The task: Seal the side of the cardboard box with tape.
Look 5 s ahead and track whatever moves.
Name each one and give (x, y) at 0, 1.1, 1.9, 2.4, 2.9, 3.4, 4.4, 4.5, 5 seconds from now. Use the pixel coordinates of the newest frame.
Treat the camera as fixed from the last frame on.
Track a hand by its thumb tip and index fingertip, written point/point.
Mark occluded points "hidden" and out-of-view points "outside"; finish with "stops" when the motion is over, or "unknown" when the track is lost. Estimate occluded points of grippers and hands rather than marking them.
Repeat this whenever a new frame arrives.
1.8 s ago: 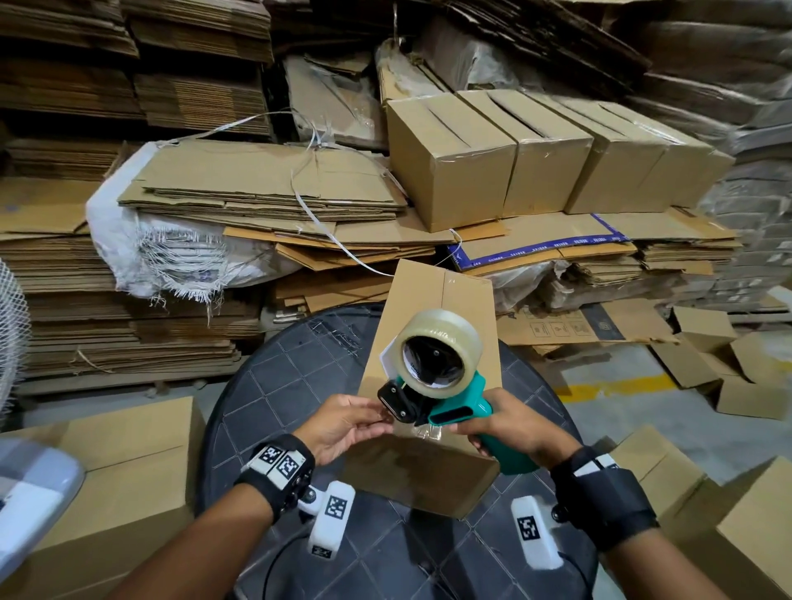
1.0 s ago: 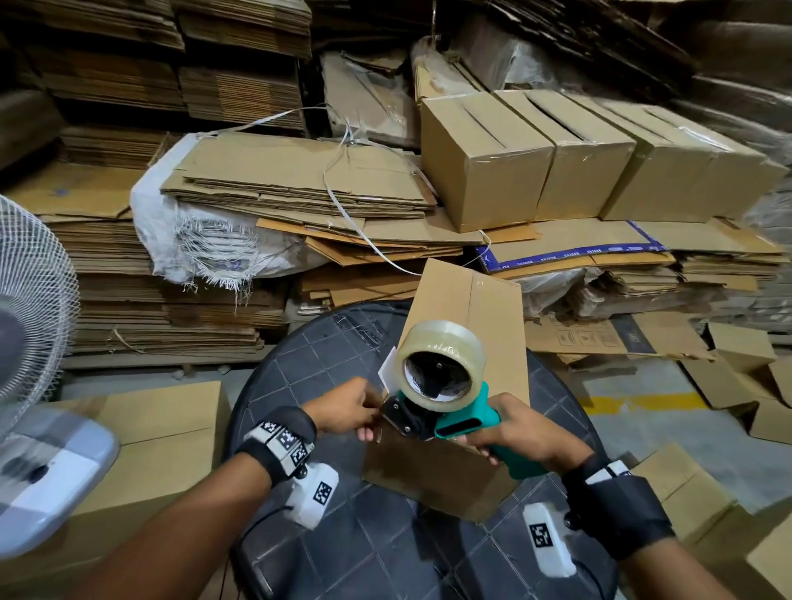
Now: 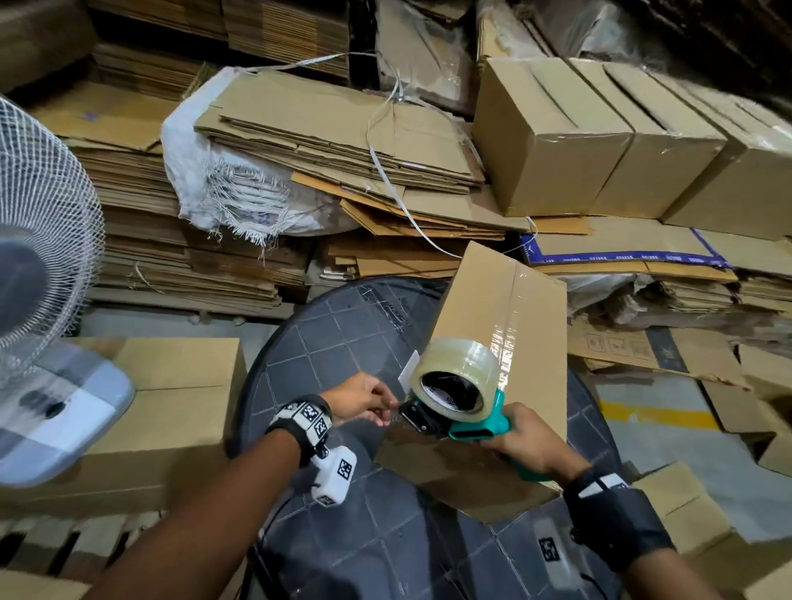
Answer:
long brown cardboard box: (489, 371) (493, 373) (492, 379) (502, 380) (495, 378) (500, 379) (514, 376) (510, 374) (530, 382)
teal tape dispenser with clear tape roll: (465, 406) (458, 400) (576, 462) (573, 462) (614, 482) (614, 490) (590, 522) (581, 524) (595, 521)
left hand: (391, 406)/(391, 408) (412, 400)/(413, 424) (410, 399)/(420, 415) (481, 474)/(487, 429) (482, 480)/(483, 438) (517, 495)/(526, 459) (512, 490)/(522, 449) (504, 494)/(522, 447) (570, 485)/(544, 411)
right hand: (482, 441)/(483, 440) (468, 441)/(485, 442) (612, 517)/(616, 513) (614, 512)/(621, 509) (648, 534)/(658, 536) (655, 544)/(658, 538) (576, 546)/(582, 555) (564, 534)/(560, 553) (613, 460)/(607, 457)

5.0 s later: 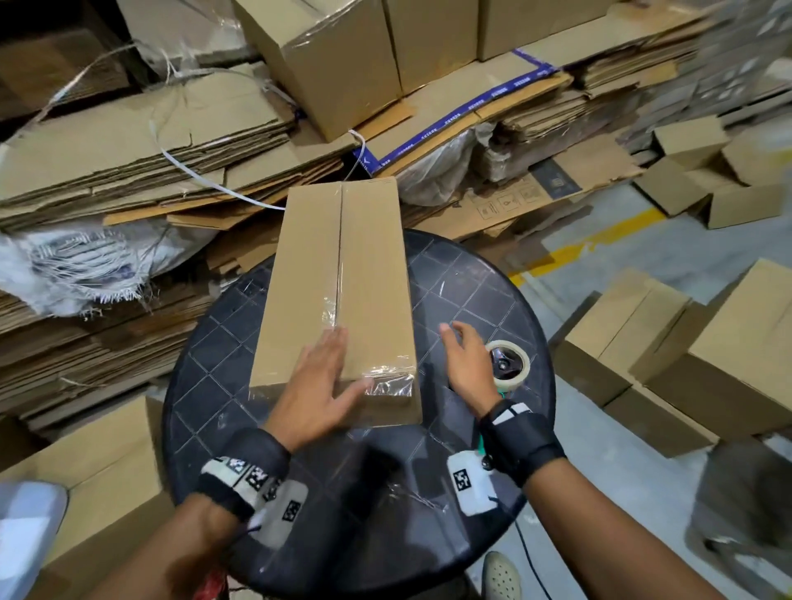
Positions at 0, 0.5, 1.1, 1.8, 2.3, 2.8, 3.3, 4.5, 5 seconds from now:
long brown cardboard box: (338, 301) (329, 305) (327, 304) (322, 297) (321, 299) (314, 304) (325, 294) stops
left hand: (372, 376)/(345, 322) (317, 359)/(309, 320) (331, 385)/(320, 336) (248, 338)/(236, 324) (269, 344)/(239, 372) (249, 297)/(229, 279) (329, 366)/(332, 322) (331, 377)/(324, 325) (331, 376)/(319, 316)
right hand: (443, 325)/(453, 323) (382, 354)/(411, 328) (367, 380)/(390, 331) (343, 372)/(365, 331) (336, 369)/(358, 324) (334, 368)/(355, 325) (362, 372)/(362, 331) (333, 349)/(362, 330) (372, 344)/(389, 317)

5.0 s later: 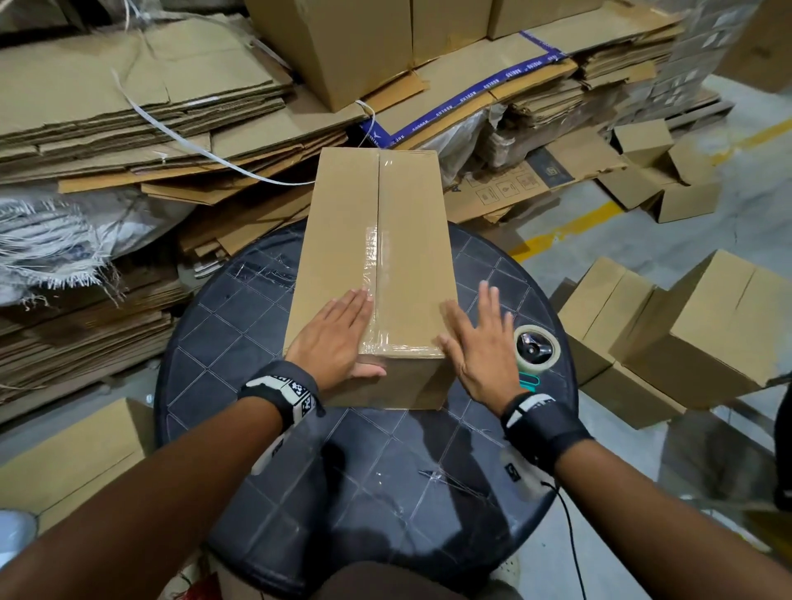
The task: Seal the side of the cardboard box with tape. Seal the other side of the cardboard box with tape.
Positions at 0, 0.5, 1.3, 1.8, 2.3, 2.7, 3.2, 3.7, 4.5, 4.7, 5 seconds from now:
long brown cardboard box: (375, 275) (378, 268) (377, 268) (377, 271) (380, 279) (376, 282) (307, 331) (327, 325) (329, 335) (321, 334) (339, 303)
left hand: (390, 367)/(362, 302) (392, 358)/(366, 298) (394, 360)/(364, 305) (394, 358)/(363, 307) (391, 343)/(369, 293) (315, 329)/(307, 324) (345, 401)/(282, 411) (357, 371)/(337, 343) (174, 390)/(127, 361) (195, 405)/(163, 411) (247, 371)/(229, 390)
right hand: (440, 331)/(447, 303) (436, 332)/(463, 318) (468, 323)/(465, 309) (416, 334)/(470, 325) (435, 338)/(471, 331) (435, 347)/(447, 331) (427, 332)/(431, 294) (442, 342)/(424, 314) (414, 344)/(387, 313) (393, 341)/(366, 306) (399, 301)/(394, 282)

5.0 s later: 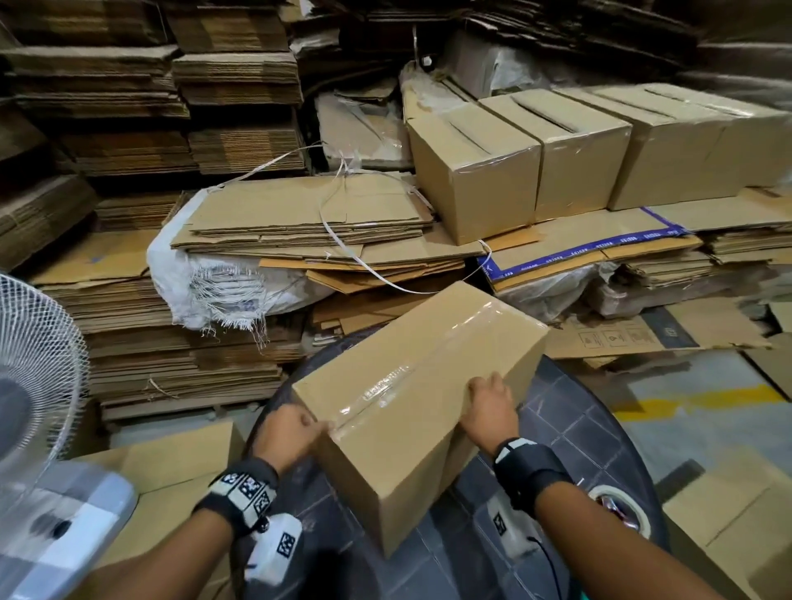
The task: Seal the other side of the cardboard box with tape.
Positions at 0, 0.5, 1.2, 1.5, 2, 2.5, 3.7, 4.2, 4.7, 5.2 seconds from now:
teal tape dispenser with clear tape roll: (616, 517) (616, 517) (616, 517) (598, 542) (601, 545) (524, 433) (435, 406) (414, 402) (414, 428) (388, 442)
left hand: (331, 426)/(313, 437) (358, 426)/(328, 409) (527, 473)/(490, 419) (536, 471)/(487, 423) (508, 492)/(470, 436) (441, 409)/(458, 407) (394, 448)/(405, 436) (382, 454)/(386, 452) (331, 450)/(325, 462) (315, 447)/(309, 459)
right hand: (471, 409)/(471, 392) (471, 414)/(489, 398) (608, 575)/(616, 590) (571, 564)/outside (563, 564)/(553, 558) (527, 488)/(528, 481) (453, 461)/(456, 450) (443, 455)/(442, 446) (447, 479)/(447, 478) (425, 482)/(423, 473)

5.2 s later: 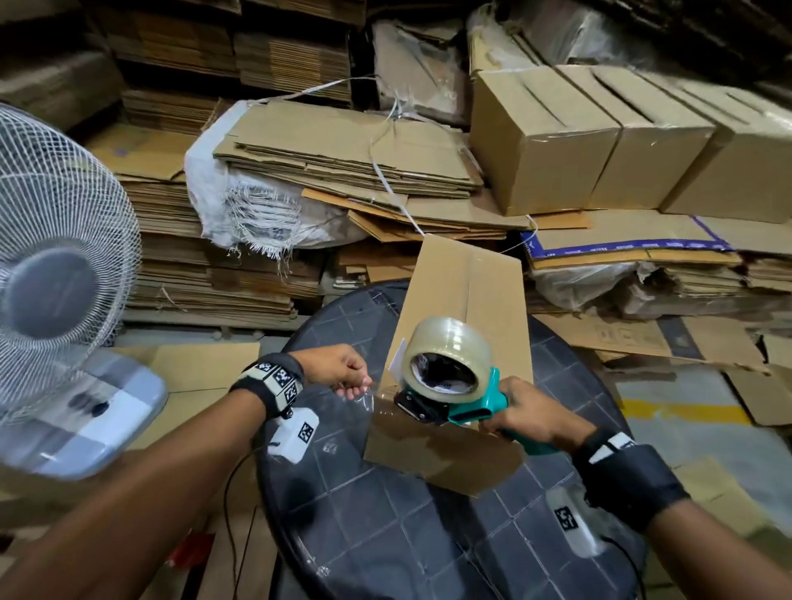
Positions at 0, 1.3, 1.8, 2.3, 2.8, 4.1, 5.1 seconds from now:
teal tape dispenser with clear tape roll: (455, 386) (442, 387) (446, 388) (563, 426) (563, 426) (589, 483) (591, 504)
left hand: (369, 379)/(363, 389) (385, 381)/(388, 416) (377, 390)/(388, 406) (378, 382)/(374, 404) (482, 446)/(480, 412) (472, 445)/(473, 410) (469, 393)/(453, 359)
right hand: (483, 427)/(483, 420) (463, 419)/(467, 416) (475, 422)/(475, 418) (599, 465)/(594, 457) (600, 466)/(604, 463) (582, 525)/(586, 521) (508, 415)/(532, 400)

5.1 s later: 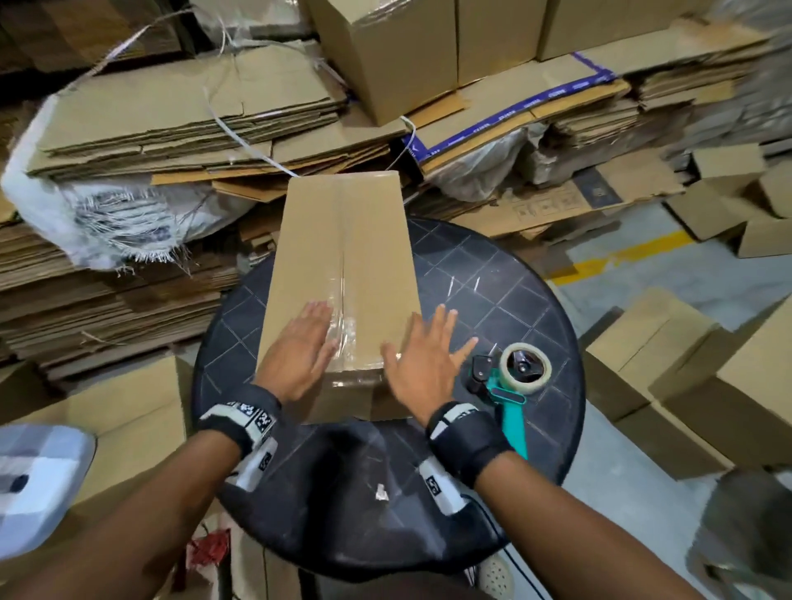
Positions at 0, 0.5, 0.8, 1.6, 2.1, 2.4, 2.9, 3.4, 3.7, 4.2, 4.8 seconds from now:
left hand: (338, 338)/(327, 307) (337, 338)/(325, 305) (334, 352)/(330, 310) (279, 336)/(283, 323) (288, 354)/(247, 371) (316, 371)/(272, 367) (316, 331)/(295, 314) (318, 334)/(308, 324) (322, 338)/(312, 322) (325, 336)/(311, 326) (347, 367)/(325, 315)
right hand: (389, 342)/(415, 317) (405, 335)/(439, 301) (367, 344)/(391, 312) (350, 363)/(376, 334) (350, 364)/(364, 334) (352, 367)/(361, 334) (347, 374)/(360, 335) (375, 360)/(380, 338) (423, 324)/(427, 313) (365, 351)/(425, 339) (400, 346)/(423, 335)

